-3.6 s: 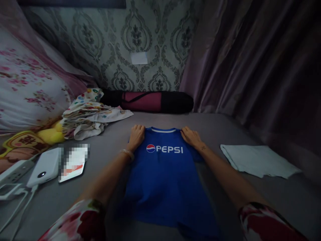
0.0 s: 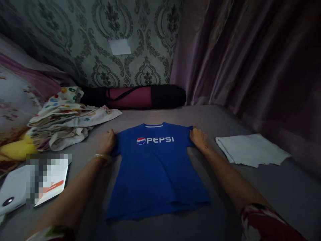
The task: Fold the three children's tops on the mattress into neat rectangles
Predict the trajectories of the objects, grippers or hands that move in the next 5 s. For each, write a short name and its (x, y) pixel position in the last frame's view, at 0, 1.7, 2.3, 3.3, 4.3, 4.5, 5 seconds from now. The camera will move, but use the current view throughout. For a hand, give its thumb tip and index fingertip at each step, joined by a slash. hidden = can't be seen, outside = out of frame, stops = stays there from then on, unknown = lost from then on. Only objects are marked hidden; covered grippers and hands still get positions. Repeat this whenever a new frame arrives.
blue Pepsi T-shirt: (155, 167) (155, 167) (155, 169) (156, 174) (156, 170) stops
right hand: (192, 131)/(193, 131) (207, 207)/(194, 185) (201, 192)/(195, 180) (217, 212)/(209, 214) (185, 171)/(184, 156) (170, 171)/(170, 158) (160, 144)/(164, 135)

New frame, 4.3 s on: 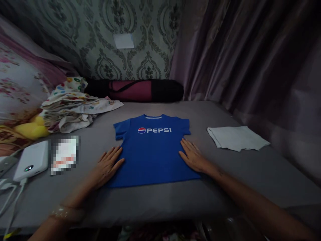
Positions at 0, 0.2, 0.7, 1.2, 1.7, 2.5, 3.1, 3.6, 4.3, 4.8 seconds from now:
left hand: (121, 160)/(122, 149) (129, 150)/(131, 148) (146, 131)/(143, 126) (146, 121)/(141, 116) (144, 123)/(142, 121) (121, 174)/(125, 156) (140, 145)/(141, 143) (185, 128)/(185, 128) (188, 125)/(187, 123) (174, 113)/(172, 113)
right hand: (179, 152)/(180, 141) (167, 151)/(167, 142) (159, 130)/(162, 125) (161, 119)/(163, 115) (161, 125)/(163, 119) (187, 169)/(180, 157) (197, 165)/(197, 168) (196, 164)/(193, 166) (194, 169)/(190, 161) (192, 169)/(190, 158)

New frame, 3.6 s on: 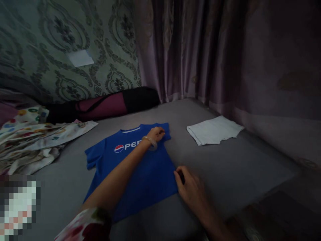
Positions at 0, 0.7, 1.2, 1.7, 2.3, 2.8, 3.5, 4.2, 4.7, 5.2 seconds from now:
blue Pepsi T-shirt: (135, 170) (136, 168) (137, 167) (127, 172) (131, 169) stops
left hand: (164, 133)/(165, 133) (169, 128)/(167, 127) (150, 121)/(149, 121) unknown
right hand: (177, 172)/(175, 174) (176, 178)/(172, 169) (174, 179)/(170, 167) (161, 194)/(148, 186) (148, 147)/(149, 140) (143, 131)/(145, 125) (143, 144)/(145, 135) (155, 207)/(149, 182) (143, 141)/(144, 135) (146, 133)/(145, 128)

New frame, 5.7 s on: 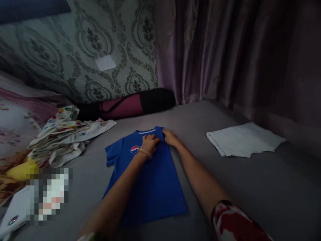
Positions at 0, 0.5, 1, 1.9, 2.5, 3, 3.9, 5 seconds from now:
left hand: (154, 143)/(161, 141) (156, 143)/(153, 138) (151, 145)/(154, 140) (128, 170)/(128, 160) (128, 172)/(127, 162) (128, 173)/(127, 163) (23, 191)/(45, 182) (106, 194)/(105, 198)
right hand: (165, 135)/(159, 130) (160, 133)/(159, 128) (162, 134)/(159, 130) (152, 137)/(158, 130) (153, 146)/(157, 138) (155, 163)/(159, 150) (152, 176)/(152, 166) (110, 153)/(108, 152)

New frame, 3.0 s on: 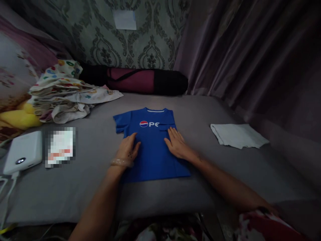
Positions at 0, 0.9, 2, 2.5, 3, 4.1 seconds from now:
left hand: (138, 142)/(137, 134) (58, 129)/(76, 127) (119, 155)/(118, 158) (128, 156)/(131, 153) (137, 165)/(141, 157) (134, 176)/(140, 172)
right hand: (164, 139)/(168, 129) (164, 147)/(163, 140) (119, 122)/(117, 120) (142, 114)/(141, 115) (148, 118)/(146, 109) (138, 109)/(138, 110)

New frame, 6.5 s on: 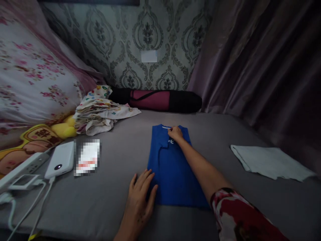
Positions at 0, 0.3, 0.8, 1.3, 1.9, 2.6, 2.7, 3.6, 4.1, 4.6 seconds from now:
left hand: (152, 186)/(155, 174) (151, 185)/(154, 174) (151, 185)/(154, 175) (151, 185)/(154, 175) (148, 184)/(153, 174) (137, 184)/(142, 172) (137, 183)/(141, 172) (151, 187)/(153, 172) (156, 190)/(158, 176) (157, 193)/(161, 177)
right hand: (169, 129)/(170, 129) (168, 131)/(168, 130) (161, 136)/(156, 132) (154, 135)/(152, 133) (149, 133)/(154, 127) (151, 140)/(155, 132) (149, 143)/(153, 135) (175, 173)/(176, 158) (180, 140)/(183, 135) (175, 133)/(181, 129)

